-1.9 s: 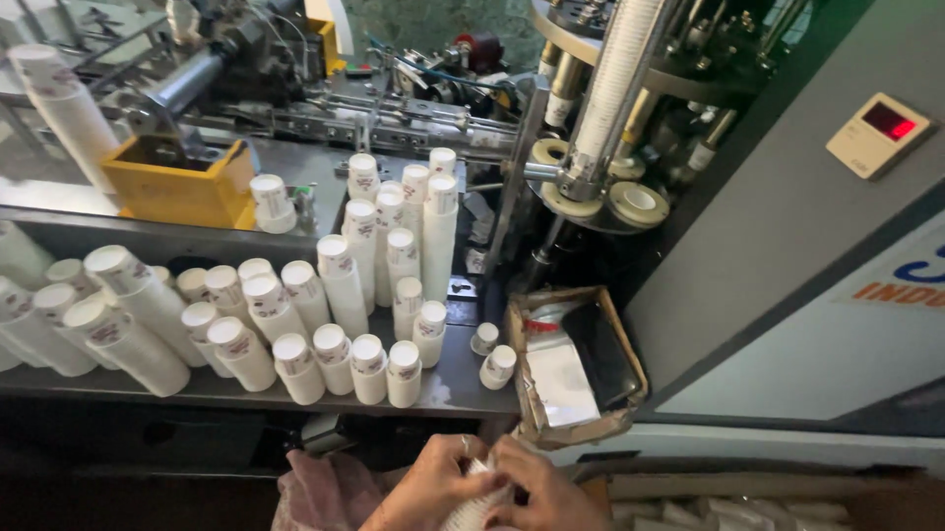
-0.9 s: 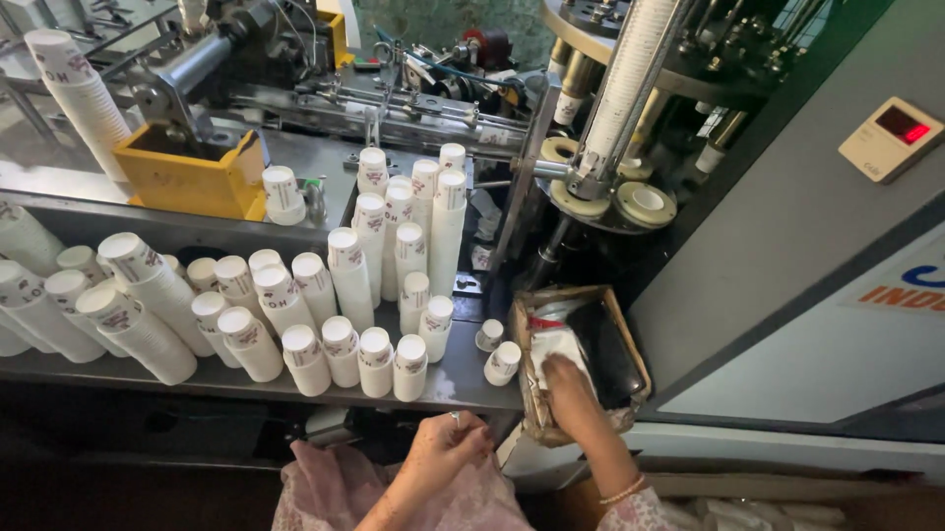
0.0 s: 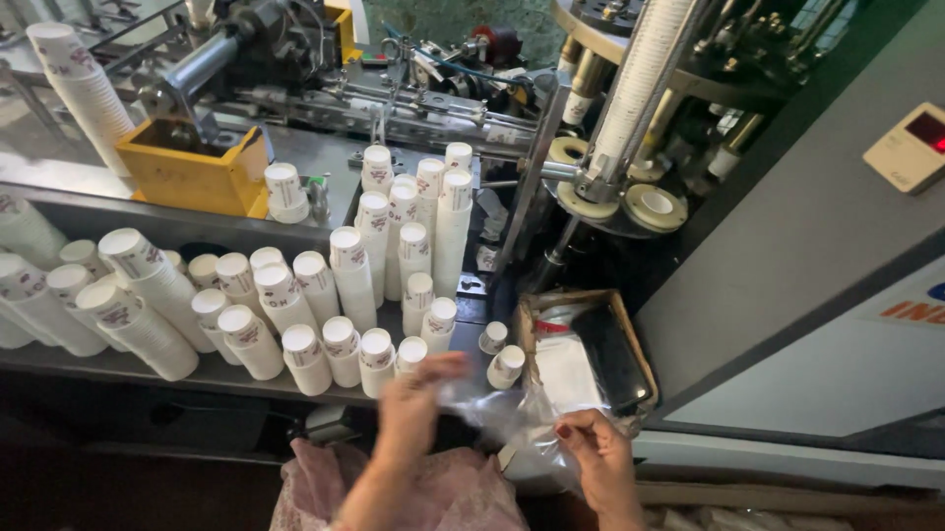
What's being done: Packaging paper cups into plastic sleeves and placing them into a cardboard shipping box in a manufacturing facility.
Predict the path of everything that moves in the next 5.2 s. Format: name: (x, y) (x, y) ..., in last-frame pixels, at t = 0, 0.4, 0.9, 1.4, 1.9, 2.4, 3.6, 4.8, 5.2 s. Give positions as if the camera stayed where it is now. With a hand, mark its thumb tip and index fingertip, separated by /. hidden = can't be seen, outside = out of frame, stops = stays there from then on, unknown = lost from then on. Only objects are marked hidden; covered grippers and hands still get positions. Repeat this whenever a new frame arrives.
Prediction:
clear plastic sleeve: (509, 425) (494, 451) (436, 497) (445, 480) (447, 496) (473, 406) (487, 505) hidden hidden
clear plastic sleeve: hidden hidden hidden hidden hidden hidden hidden (439, 479) (416, 486)
stack of paper cups: (439, 326) (439, 326) (421, 341) (433, 381) (433, 381) (433, 381) (481, 521) hidden hidden
stack of paper cups: (416, 301) (416, 301) (416, 301) (416, 301) (416, 301) (416, 301) (416, 301) (416, 301) (428, 353)
left hand: (444, 388)/(453, 379) (473, 437)/(476, 435) (431, 459)/(434, 459) (438, 461)/(455, 448) (439, 446)/(432, 469) (429, 387)/(439, 394) (482, 478)/(487, 465) (419, 438)/(411, 448) (395, 459)/(395, 464)
right hand: (564, 429)/(564, 425) (520, 443)/(518, 439) (434, 343)/(442, 324) (456, 428)/(450, 402) (461, 448)/(463, 451) (467, 352)/(467, 352) (508, 515)/(524, 492) (448, 363)/(450, 355) (435, 348)/(448, 334)

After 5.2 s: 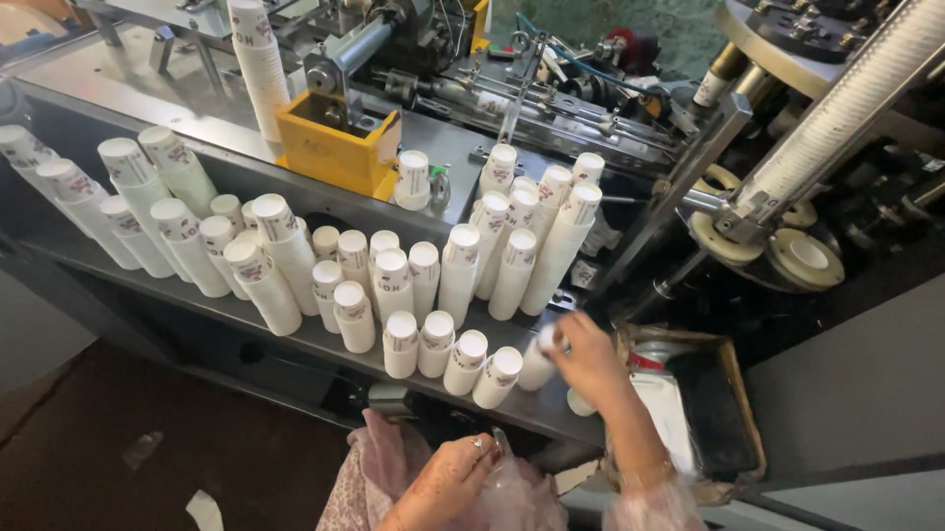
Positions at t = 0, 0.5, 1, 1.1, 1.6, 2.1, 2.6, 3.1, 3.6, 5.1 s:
clear plastic sleeve: (514, 487) (544, 469) (557, 509) (564, 514) (546, 404) (540, 491) (595, 514) hidden hidden hidden
stack of paper cups: (540, 357) (539, 381) (539, 381) (539, 381) (535, 396) (543, 510) (588, 527) hidden hidden hidden
short stack of paper cups: (579, 403) (579, 403) (579, 403) (579, 403) (579, 403) (579, 403) (579, 403) (605, 391) (545, 385) (538, 373)
small stack of paper cups: (601, 364) (601, 364) (601, 364) (601, 364) (601, 364) (601, 364) (601, 364) (601, 364) (577, 350) hidden
long stack of paper cups: hidden hidden hidden hidden hidden hidden hidden (867, 29) (867, 29) outside
stack of paper cups: (498, 378) (498, 378) (498, 378) (498, 378) (498, 378) (498, 378) (498, 378) (505, 342) (492, 337) (492, 337)
left hand: (495, 456)/(493, 460) (531, 451)/(548, 429) (556, 486)/(552, 485) (564, 517)/(564, 515) (503, 407)/(505, 403) (534, 417)/(537, 412) (575, 504)/(579, 487) (515, 387)/(512, 387) (549, 411)/(542, 377) (550, 384)/(536, 350)
right hand: (542, 350)/(557, 337) (554, 455)/(555, 431) (561, 464)/(564, 467) (546, 450)/(551, 457) (543, 388)/(544, 383) (543, 471)/(540, 465) outside/(608, 502) (606, 396)/(615, 384) (561, 357)/(570, 350) outside

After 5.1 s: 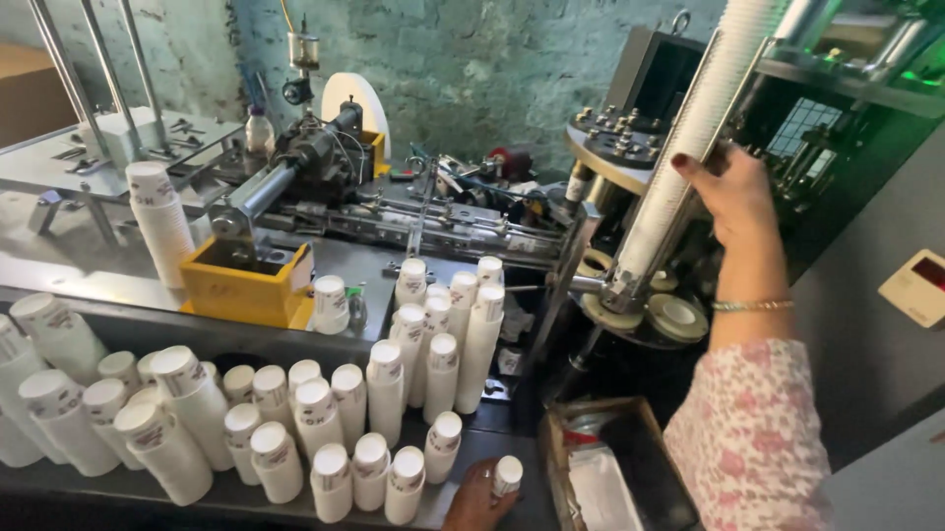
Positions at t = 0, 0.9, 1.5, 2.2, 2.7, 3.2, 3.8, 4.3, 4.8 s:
short stack of paper cups: (505, 478) (503, 470) (514, 496) hidden hidden hidden hidden hidden hidden
long stack of paper cups: (727, 74) (659, 396) (622, 436) (528, 481) (497, 460) (512, 461) (542, 477) (511, 496) (513, 488)
left hand: (515, 495)/(498, 459) (508, 496)/(483, 469) (536, 501)/(524, 470) outside/(490, 495) (443, 523)/(438, 526) (468, 517)/outside outside (474, 525)/outside (491, 518)/outside
right hand: (690, 153)/(705, 144) (672, 466)/(677, 425) (683, 441)/(682, 410) (514, 514)/(518, 466) (471, 501)/(482, 480) (484, 506)/(488, 481) (509, 518)/(519, 489) outside/(509, 508) (498, 513)/(513, 480)

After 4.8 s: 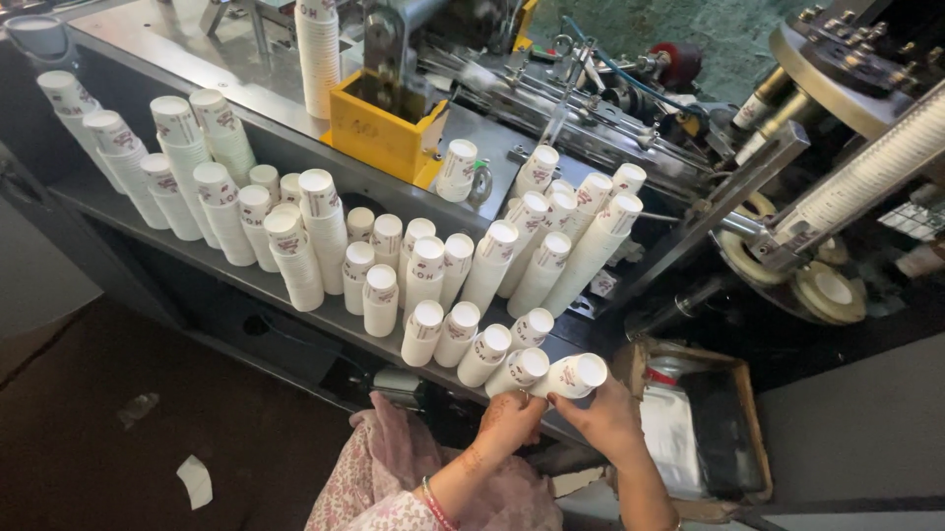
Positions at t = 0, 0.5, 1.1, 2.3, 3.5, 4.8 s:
long stack of paper cups: (570, 378) (628, 184) hidden hidden hidden hidden
tall stack of paper cups: (592, 254) (592, 254) (633, 298) (575, 362) (601, 393) (558, 393)
stack of paper cups: (483, 355) (483, 355) (490, 349) (492, 382) (477, 383) (477, 383)
left hand: (543, 399)/(538, 421) (545, 400)/(520, 403) (501, 366)/(495, 361) (498, 403)/(499, 400) (543, 394)/(544, 401) (528, 413)/(524, 433)
right hand: (552, 397)/(572, 371) (598, 209)/(635, 181) (626, 315)/(647, 261) (545, 396)/(560, 362) (570, 420)/(578, 394) (552, 410)/(562, 385)

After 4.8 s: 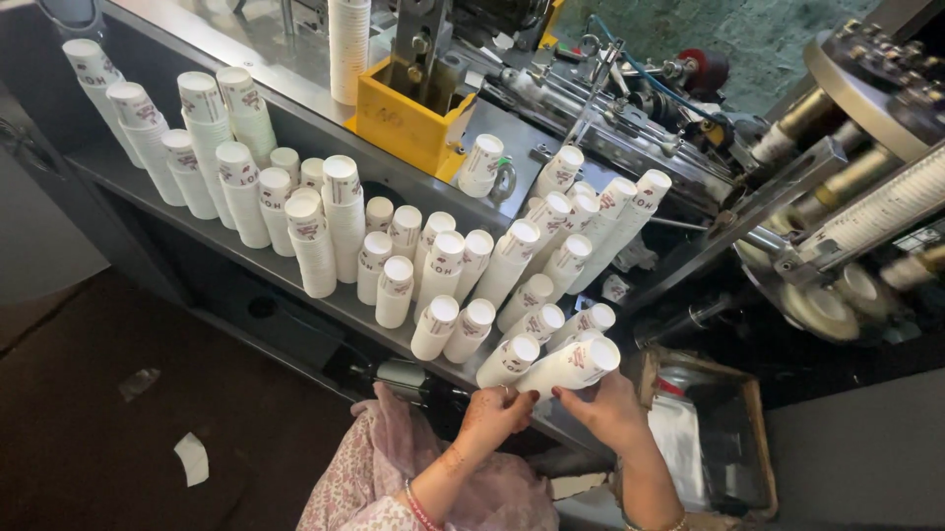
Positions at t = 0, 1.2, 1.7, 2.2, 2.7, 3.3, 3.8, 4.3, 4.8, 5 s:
tall stack of paper cups: (570, 367) (583, 377) (589, 366) (589, 366) (589, 366) (589, 366) (589, 366) (586, 386) (542, 392) (520, 378)
stack of paper cups: (468, 330) (468, 330) (458, 328) (460, 356) (522, 355) (526, 363) (537, 360) (551, 336) stops
stack of paper cups: (434, 327) (420, 314) (428, 311) (423, 308) (423, 308) (423, 308) (423, 308) (423, 308) (443, 321) (457, 334)
left hand: (533, 393)/(527, 413) (413, 331)/(400, 328) (429, 337)/(417, 320) (467, 385)/(454, 361) (499, 383)/(488, 389) (512, 377)/(508, 396) (521, 382)/(514, 399) (511, 402)/(506, 402) (435, 345)/(422, 319) (446, 355)/(437, 324)
right hand: (558, 390)/(569, 367) (590, 389)/(601, 379) (464, 319)/(476, 301) (464, 364)/(476, 342) (528, 363)/(538, 329) (529, 371)/(538, 335) (583, 362)/(598, 341) (579, 386)/(589, 367) (520, 409)/(542, 380) (503, 400)/(519, 372)

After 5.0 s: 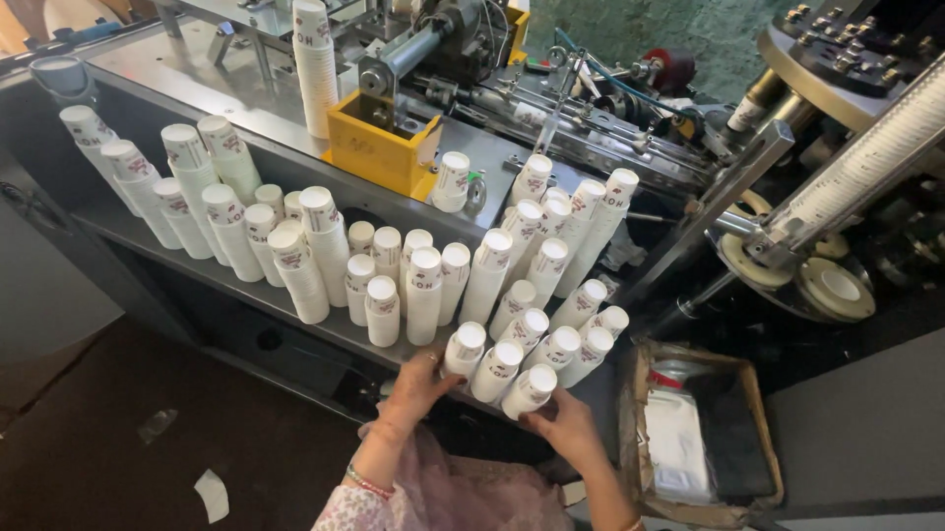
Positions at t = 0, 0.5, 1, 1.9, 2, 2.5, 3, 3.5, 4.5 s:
stack of paper cups: (381, 311) (391, 299) (393, 280) (508, 429) (521, 425) (542, 371) (541, 370) (546, 372) (590, 405)
left hand: (462, 376)/(452, 346) (404, 322)/(383, 307) (405, 314)/(390, 314) (492, 452)/(489, 411) (511, 449)/(512, 405) (513, 401)/(515, 407) (526, 391)/(528, 409) (532, 399)/(532, 420) (547, 416)/(541, 416)
right hand: (524, 417)/(537, 387) (561, 418)/(568, 390) (567, 426)/(568, 406) (516, 459)/(519, 414) (518, 447)/(519, 402) (541, 388)/(556, 363) (539, 388)/(555, 365) (539, 389)/(550, 365) (566, 425)/(585, 402)

